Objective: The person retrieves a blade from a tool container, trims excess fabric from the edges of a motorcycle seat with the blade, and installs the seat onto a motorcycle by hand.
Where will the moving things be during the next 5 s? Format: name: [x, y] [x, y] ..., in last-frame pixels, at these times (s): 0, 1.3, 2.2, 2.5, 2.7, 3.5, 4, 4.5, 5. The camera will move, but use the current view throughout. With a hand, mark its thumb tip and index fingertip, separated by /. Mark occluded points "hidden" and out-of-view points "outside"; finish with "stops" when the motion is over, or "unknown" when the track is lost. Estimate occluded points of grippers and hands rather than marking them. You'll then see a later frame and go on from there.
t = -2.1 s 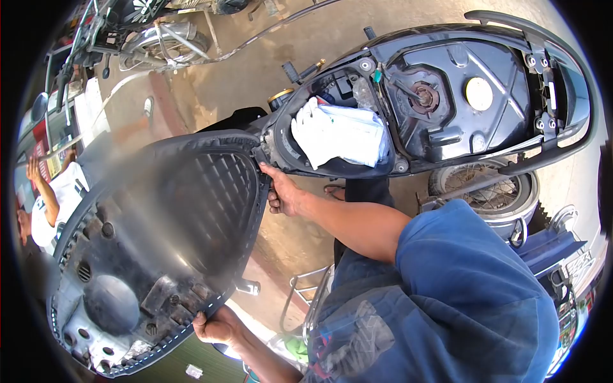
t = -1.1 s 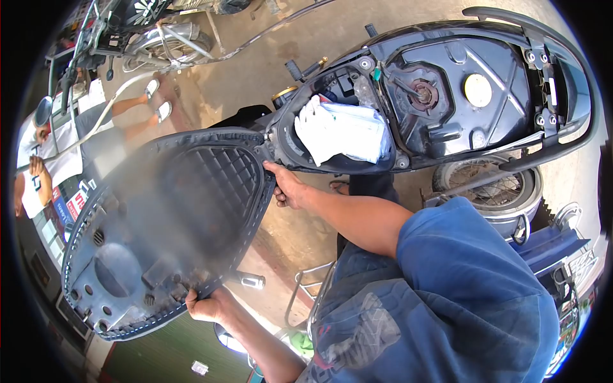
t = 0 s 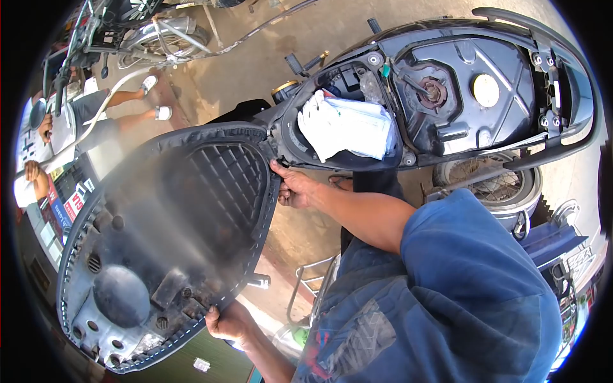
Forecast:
black motorcycle seat: [168, 244] [165, 242] [159, 254] [155, 256] [158, 255] [152, 259] stops
small metal nuts: hidden hidden [311, 179] [300, 170] hidden hidden hidden hidden hidden
right hand: [272, 159]/[284, 181] [270, 158]/[280, 180] [310, 176]/[297, 171] [289, 157]/[283, 160] [269, 150]/[268, 153] [267, 148]/[263, 145] [271, 152]/[265, 148] [269, 145]/[267, 145] [273, 153]/[272, 153]

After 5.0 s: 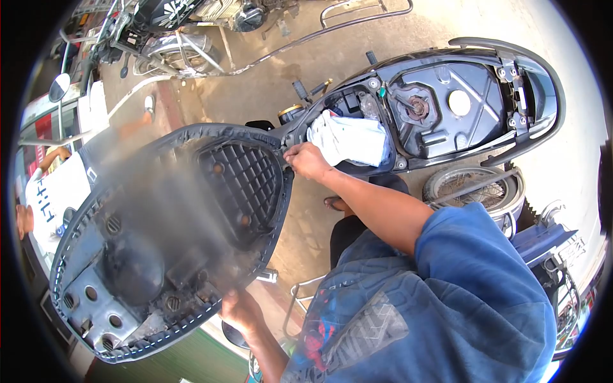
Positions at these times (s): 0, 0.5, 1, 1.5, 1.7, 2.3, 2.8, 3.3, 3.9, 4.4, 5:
right hand: [289, 158]/[286, 159] [286, 162]/[286, 163] [288, 165]/[286, 165] [291, 168]/[289, 168] [290, 163]/[285, 161] [285, 151]/[282, 152] [286, 155]/[283, 155] [285, 154]/[281, 151] stops

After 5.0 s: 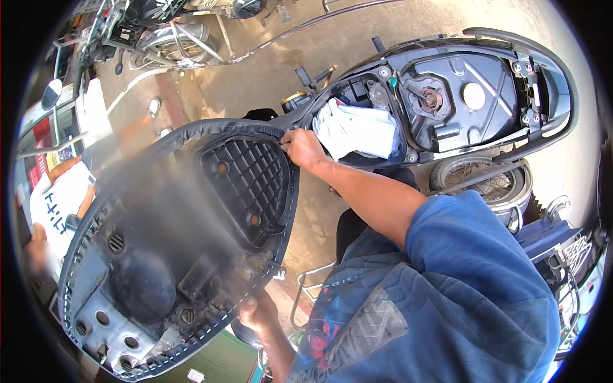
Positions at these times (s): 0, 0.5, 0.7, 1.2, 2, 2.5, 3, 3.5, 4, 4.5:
right hand: [285, 145]/[283, 141] [285, 146]/[287, 147] [288, 149]/[287, 147] [287, 147]/[286, 144] [289, 147]/[288, 143] [290, 148]/[288, 142] [290, 149]/[282, 142] [292, 148]/[289, 146] [297, 158]/[292, 156] [298, 160]/[293, 159]

